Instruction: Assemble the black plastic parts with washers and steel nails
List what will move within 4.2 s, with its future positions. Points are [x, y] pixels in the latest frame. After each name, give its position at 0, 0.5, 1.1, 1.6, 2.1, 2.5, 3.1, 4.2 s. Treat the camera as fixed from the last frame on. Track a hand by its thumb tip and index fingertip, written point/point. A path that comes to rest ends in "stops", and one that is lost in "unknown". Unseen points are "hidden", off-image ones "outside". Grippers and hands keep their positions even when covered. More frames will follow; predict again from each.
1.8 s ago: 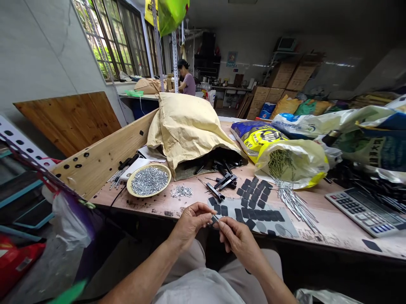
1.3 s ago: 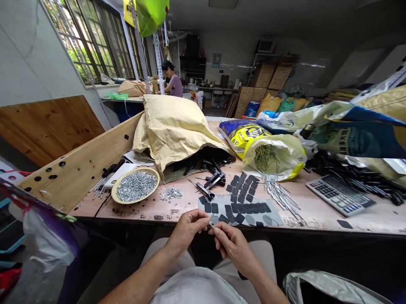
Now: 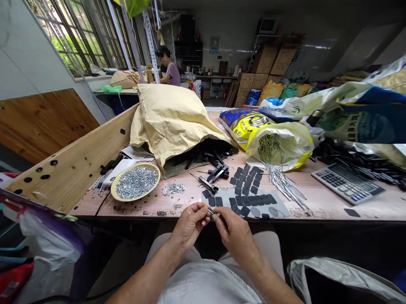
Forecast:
left hand: [210, 209]/[209, 208] [212, 215]/[212, 214] [214, 212]/[211, 213] [212, 211]/[212, 210] [213, 215]/[211, 211] [211, 215]/[209, 211] [213, 219]/[208, 218] [214, 215]/[212, 204]
right hand: [216, 217]/[212, 217] [215, 219]/[214, 228] [217, 218]/[215, 222] [217, 216]/[215, 222] [216, 216]/[215, 227] [216, 217]/[217, 228] [216, 219]/[217, 231] [216, 216]/[215, 226]

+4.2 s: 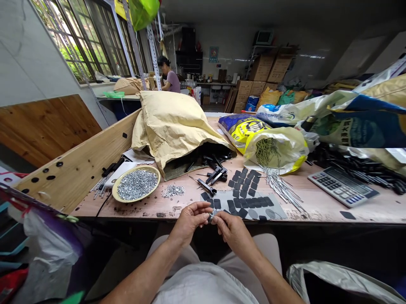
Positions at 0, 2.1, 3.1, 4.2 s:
black plastic part with nail: hidden [205, 189] [200, 205] [199, 210]
left hand: [212, 215]/[210, 205] [168, 200]/[171, 202] [185, 197]/[185, 198] [193, 202]/[196, 205]
right hand: [214, 216]/[213, 227] [254, 214]/[253, 212] [195, 204]/[195, 206] [196, 207]/[199, 217]

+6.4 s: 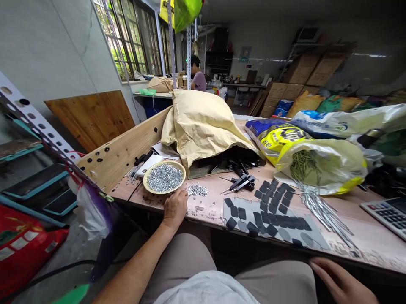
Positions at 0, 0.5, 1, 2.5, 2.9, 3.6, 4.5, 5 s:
black plastic part with nail: [239, 183] [236, 185] [237, 179] [238, 215] [237, 215] hidden hidden hidden
left hand: [186, 196]/[187, 196] [188, 199]/[190, 202] [200, 200]/[199, 204] [231, 205]/[228, 205] [233, 208]/[230, 205] [226, 204]/[222, 197] [184, 197]/[188, 194] [190, 195]/[192, 197]
right hand: [313, 269]/[312, 264] [234, 189]/[232, 189] [245, 185]/[240, 183] [234, 209]/[231, 220] [234, 213]/[232, 223] [267, 218]/[264, 220] [280, 250]/[279, 255] unknown

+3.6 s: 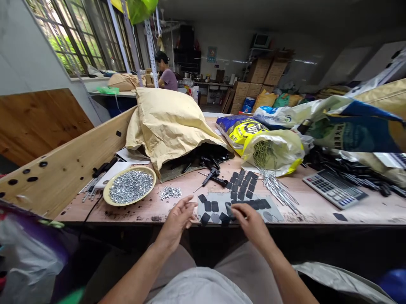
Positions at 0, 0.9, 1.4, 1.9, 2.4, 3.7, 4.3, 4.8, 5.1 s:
black plastic part with nail: [209, 177] [209, 177] [209, 177] [203, 184] [198, 210] [200, 220] [202, 220] hidden hidden
left hand: [195, 205]/[194, 197] [156, 206]/[160, 201] [163, 202]/[165, 203] [165, 201]/[164, 205] [181, 201]/[179, 204] [194, 208]/[194, 212] [196, 207]/[198, 208] [185, 209]/[184, 200] [182, 207]/[181, 199]
right hand: [234, 209]/[233, 211] [247, 235]/[247, 240] unknown

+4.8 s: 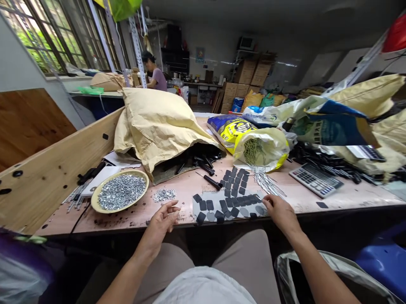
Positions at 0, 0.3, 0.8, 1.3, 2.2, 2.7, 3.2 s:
black plastic part with nail: [213, 182] [213, 182] [213, 182] [213, 182] [194, 201] [191, 213] [192, 214]
left hand: [179, 211]/[178, 202] [176, 210]/[175, 201] [150, 214]/[154, 207] [154, 206]/[158, 208] [174, 201]/[173, 204] [180, 206]/[179, 207] [187, 211]/[186, 203]
right hand: [262, 200]/[261, 202] [211, 214]/[212, 217] [242, 234]/[245, 238] unknown

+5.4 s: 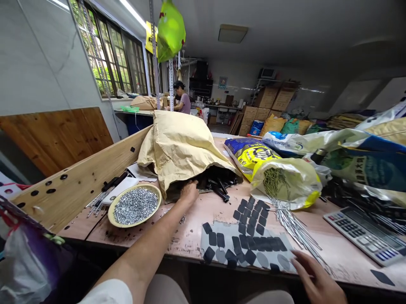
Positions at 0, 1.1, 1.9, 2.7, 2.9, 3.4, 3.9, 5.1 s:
bunch of black plastic parts: [214, 183] [212, 184] [216, 206] [221, 200] [219, 204] [217, 207] [221, 211] [232, 227]
left hand: [197, 191]/[200, 185] [209, 190]/[211, 185] unknown
right hand: [293, 265]/[292, 255] [219, 192]/[217, 180] [227, 211]/[227, 207] [227, 205]/[227, 197] [221, 210]/[221, 198] [218, 220]/[223, 194] [219, 227]/[227, 195] [264, 200]/[264, 184]

